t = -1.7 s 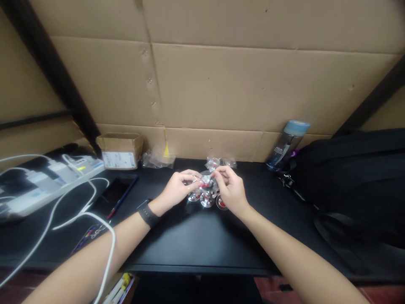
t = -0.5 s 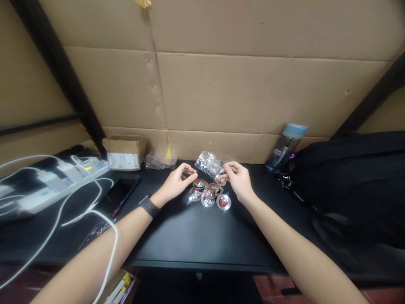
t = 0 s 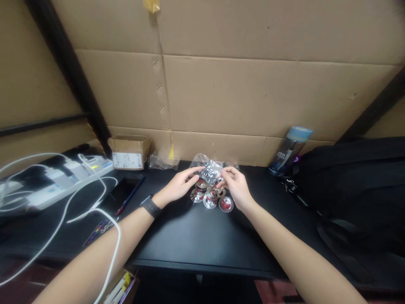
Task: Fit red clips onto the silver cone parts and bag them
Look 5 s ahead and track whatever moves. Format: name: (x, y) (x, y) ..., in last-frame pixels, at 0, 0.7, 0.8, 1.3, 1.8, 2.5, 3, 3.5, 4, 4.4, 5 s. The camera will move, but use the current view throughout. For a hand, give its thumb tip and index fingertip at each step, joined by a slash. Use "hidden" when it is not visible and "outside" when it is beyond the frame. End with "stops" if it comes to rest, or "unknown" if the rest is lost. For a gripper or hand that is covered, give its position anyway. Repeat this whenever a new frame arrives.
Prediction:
clear plastic bag: (211, 173) (163, 161) (164, 161) (165, 167) (159, 174) (156, 176) (152, 177) stops
clear plastic bag: hidden (217, 169) (217, 169) (217, 169) (217, 169) (217, 169) (214, 169) (204, 171) (206, 174) (210, 177) (211, 178)
silver cone with red clip: hidden (216, 169) (216, 169) (216, 169) (216, 169) (216, 169) (214, 170) (204, 172) (205, 174) (208, 177) (205, 181)
left hand: (199, 177)/(205, 169) (165, 162)/(165, 154) (164, 161)/(166, 157) (161, 161)/(165, 162) (154, 168)/(158, 159) (177, 167)/(182, 163) (188, 171)/(191, 168) (202, 176)/(201, 163) (207, 186)/(204, 169) (206, 188)/(206, 171) (206, 179)/(207, 177)
right hand: (220, 170)/(222, 174) (229, 169)/(231, 167) (229, 169)/(232, 167) (230, 174)/(229, 172) (230, 175)/(229, 174) (219, 175)/(217, 177) (221, 170)/(214, 168) (213, 180)/(210, 177) (212, 180)/(212, 181) (221, 170)/(224, 174) (224, 176)/(227, 171)

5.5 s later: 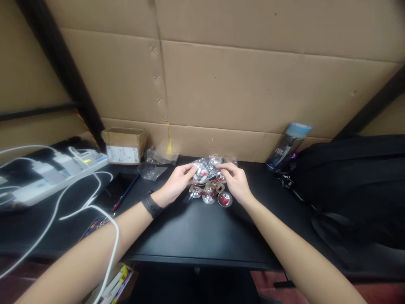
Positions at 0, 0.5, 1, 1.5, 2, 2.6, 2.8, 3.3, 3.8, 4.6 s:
clear plastic bag: (208, 171) (207, 178) (205, 178) (205, 173) (181, 162) (167, 149) (172, 155) (186, 164) stops
silver cone with red clip: (201, 172) (203, 177) (205, 177) (210, 173) (212, 171) (213, 172) (213, 172) (213, 173) (208, 176) (203, 183)
left hand: (200, 167)/(205, 168) (203, 170)/(206, 169) (203, 171)/(203, 170) (204, 173)/(205, 166) (171, 157)/(174, 152) (155, 149)/(157, 147) (168, 158)/(171, 152) (178, 173)/(181, 170) (207, 183)/(209, 173) (200, 181)/(208, 181)
right hand: (223, 169)/(216, 169) (211, 181)/(209, 178) (207, 184)/(207, 180) (213, 177)/(213, 176) (218, 173)/(219, 174) (218, 174)/(217, 175) (218, 173)/(218, 174) (218, 174)/(218, 174) (213, 178)/(213, 179) (221, 181)/(224, 187)

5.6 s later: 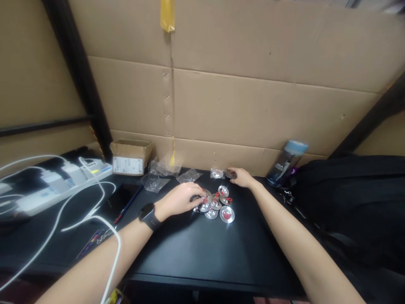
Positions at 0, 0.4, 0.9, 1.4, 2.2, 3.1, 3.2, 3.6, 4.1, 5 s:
clear plastic bag: (230, 174) (234, 178) (218, 188) (213, 188) (217, 193) (215, 195) (216, 195) (217, 193) (215, 193) (209, 192)
silver cone with red clip: (230, 174) (234, 178) (218, 188) (213, 186) (217, 191) (215, 194) (213, 194) (211, 192) (208, 190) (203, 188)
left hand: (204, 200)/(208, 200) (204, 199)/(209, 200) (213, 198)/(217, 188) (211, 194)/(212, 188) (212, 195)/(216, 190) (210, 193)/(206, 204) (205, 190)/(200, 200) (205, 187)/(198, 192) (204, 183)/(199, 184) (199, 178)/(196, 181)
right hand: (232, 181)/(227, 170) (235, 184)/(234, 181) (218, 193)/(214, 184) (220, 191)/(221, 184) (227, 189)/(225, 192) (223, 192)/(222, 194) (229, 186)/(228, 190) (234, 184)/(232, 183) (232, 188)/(224, 189) (223, 193)/(218, 190)

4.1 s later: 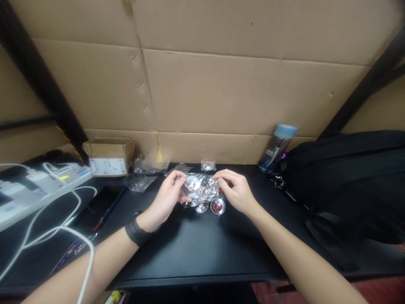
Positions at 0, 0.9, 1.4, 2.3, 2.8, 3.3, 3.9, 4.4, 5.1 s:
clear plastic bag: (201, 187) (188, 186) (186, 188) (190, 182) (174, 173) (177, 176) (171, 171) stops
silver cone with red clip: (193, 184) (188, 183) (195, 186) (209, 178) (214, 184) (212, 188) stops
left hand: (190, 177)/(185, 179) (184, 173)/(181, 176) (192, 179)/(189, 179) (192, 182)/(192, 176) (167, 173)/(163, 159) (168, 176)/(168, 164) (177, 184)/(182, 179) stops
right hand: (219, 179)/(212, 181) (210, 186)/(205, 183) (202, 194)/(201, 186) (214, 179)/(215, 180) (217, 181)/(218, 182) (215, 183)/(216, 184) (214, 185)/(213, 189) (220, 172)/(214, 176) (215, 172)/(213, 170)

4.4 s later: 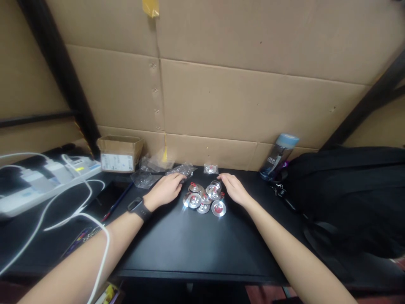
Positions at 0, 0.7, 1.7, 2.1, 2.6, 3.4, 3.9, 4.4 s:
clear plastic bag: (211, 169) (211, 169) (227, 172) (207, 191) (206, 192) (204, 198) (204, 199) (210, 189)
silver cone with red clip: (211, 170) (211, 170) (227, 172) (207, 191) (205, 191) (203, 196) (200, 196) (206, 189)
left hand: (181, 185)/(187, 179) (181, 181)/(186, 178) (194, 184)/(197, 178) (206, 195)/(208, 189) (204, 192)/(203, 179) (204, 196)/(208, 188) (206, 192)/(205, 195) (202, 191)/(201, 193)
right hand: (222, 176)/(216, 180) (218, 176)/(215, 174) (222, 180)/(229, 167) (204, 204)/(209, 184) (216, 185)/(213, 185) (213, 191)/(211, 187) (208, 194)/(208, 187) (218, 184)/(221, 181)

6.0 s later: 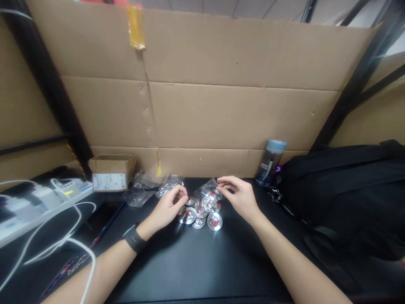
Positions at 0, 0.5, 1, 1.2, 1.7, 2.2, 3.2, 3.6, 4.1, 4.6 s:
clear plastic bag: (208, 191) (217, 183) (199, 202) (197, 208) (167, 186) (171, 188) (167, 186) stops
silver cone with red clip: (209, 202) (210, 199) (210, 199) (210, 199) (210, 199) (209, 200) (199, 207) stops
left hand: (188, 197)/(186, 199) (190, 202)/(191, 203) (188, 194)/(188, 182) (192, 203)/(193, 200) (155, 181)/(157, 177) (168, 186)/(171, 182) (193, 204)/(192, 204) (199, 211)/(195, 206) (201, 221)/(200, 202) (199, 217)/(199, 197)
right hand: (217, 188)/(217, 182) (227, 179)/(226, 179) (212, 191)/(215, 188) (211, 193)/(210, 192) (221, 185)/(219, 184) (217, 203)/(211, 197) (198, 212)/(198, 210) (201, 210)/(201, 211) (204, 210)/(203, 210) (205, 211)/(205, 212)

